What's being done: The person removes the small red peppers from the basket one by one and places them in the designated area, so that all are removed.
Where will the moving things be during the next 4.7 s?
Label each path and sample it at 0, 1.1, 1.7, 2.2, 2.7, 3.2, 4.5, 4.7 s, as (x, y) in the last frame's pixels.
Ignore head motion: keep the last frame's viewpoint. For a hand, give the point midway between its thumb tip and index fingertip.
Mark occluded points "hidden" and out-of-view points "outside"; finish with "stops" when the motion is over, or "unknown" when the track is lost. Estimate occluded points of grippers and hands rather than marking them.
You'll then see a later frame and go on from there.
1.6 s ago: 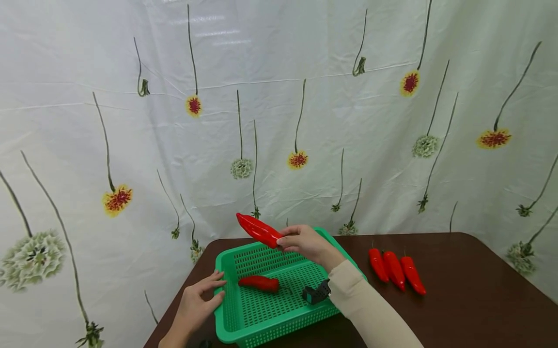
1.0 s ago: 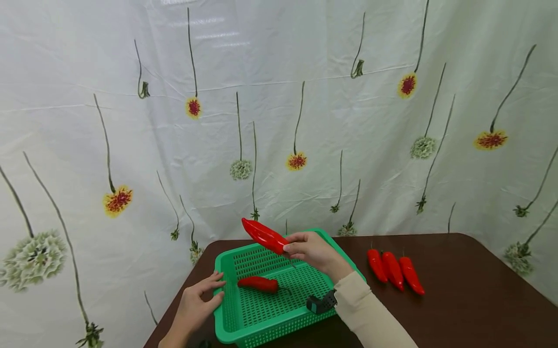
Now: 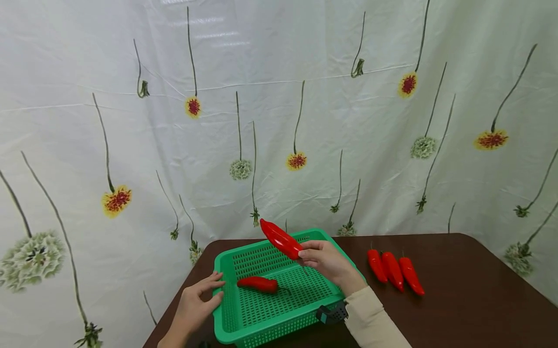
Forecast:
red chili pepper: (282, 240) (303, 240) (315, 238) (325, 233) (345, 228) (365, 230) (392, 237) (397, 242)
right hand: (285, 251) (306, 252) (316, 252) (325, 249) (343, 243) (361, 242) (387, 250) (393, 253)

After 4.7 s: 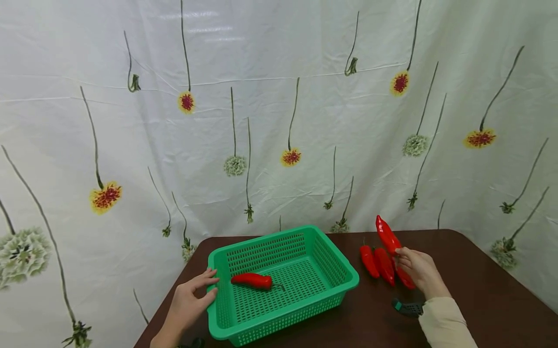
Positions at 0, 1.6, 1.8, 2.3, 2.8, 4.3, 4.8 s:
red chili pepper: (389, 238) (411, 253) (412, 254) (414, 259) (414, 261) hidden (414, 268)
right hand: (385, 249) (406, 265) (407, 265) (407, 269) (408, 274) unknown

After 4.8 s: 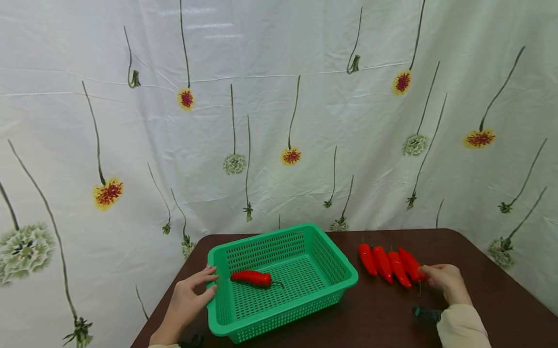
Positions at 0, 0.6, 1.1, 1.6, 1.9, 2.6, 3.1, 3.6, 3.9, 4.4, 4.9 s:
right hand: (412, 270) (402, 251) (388, 244) (373, 242) (362, 239) (330, 235) (317, 239) (302, 240) (294, 241) (285, 241) (276, 245)

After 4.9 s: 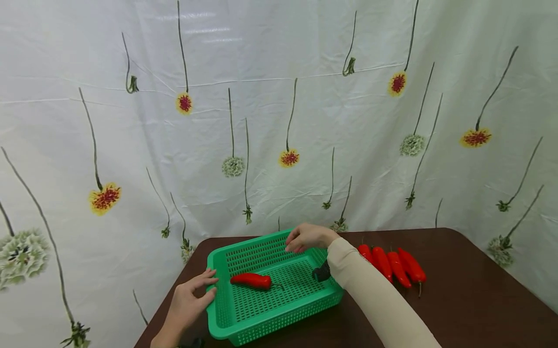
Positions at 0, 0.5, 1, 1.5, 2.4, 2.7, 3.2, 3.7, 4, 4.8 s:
right hand: (276, 248) (271, 255) (261, 256) (255, 262) (253, 270) (253, 272) (255, 277) (255, 282) stops

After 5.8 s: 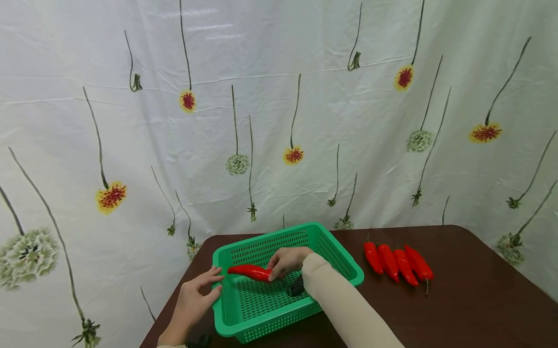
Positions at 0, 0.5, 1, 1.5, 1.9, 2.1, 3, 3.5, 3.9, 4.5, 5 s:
red chili pepper: (252, 272) (250, 265) (249, 257) (245, 250) (243, 244) (244, 241) (247, 229) (260, 225) (265, 228) (281, 233) (296, 230)
right hand: (258, 277) (256, 272) (254, 266) (251, 258) (248, 254) (249, 252) (253, 242) (263, 240) (269, 241) (284, 248) (298, 245)

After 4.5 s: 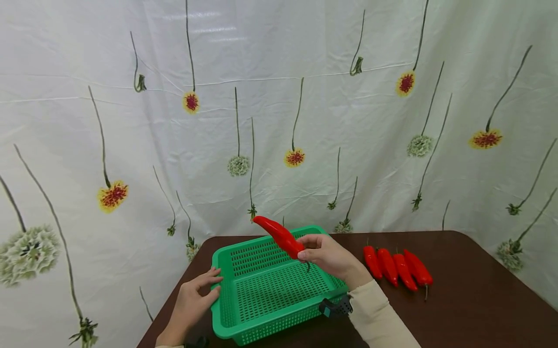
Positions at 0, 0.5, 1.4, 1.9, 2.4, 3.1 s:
red chili pepper: (281, 235) (296, 232) (322, 236) (343, 235) (366, 232) (388, 234)
right hand: (284, 250) (298, 247) (322, 251) (342, 251) (363, 248) (384, 249)

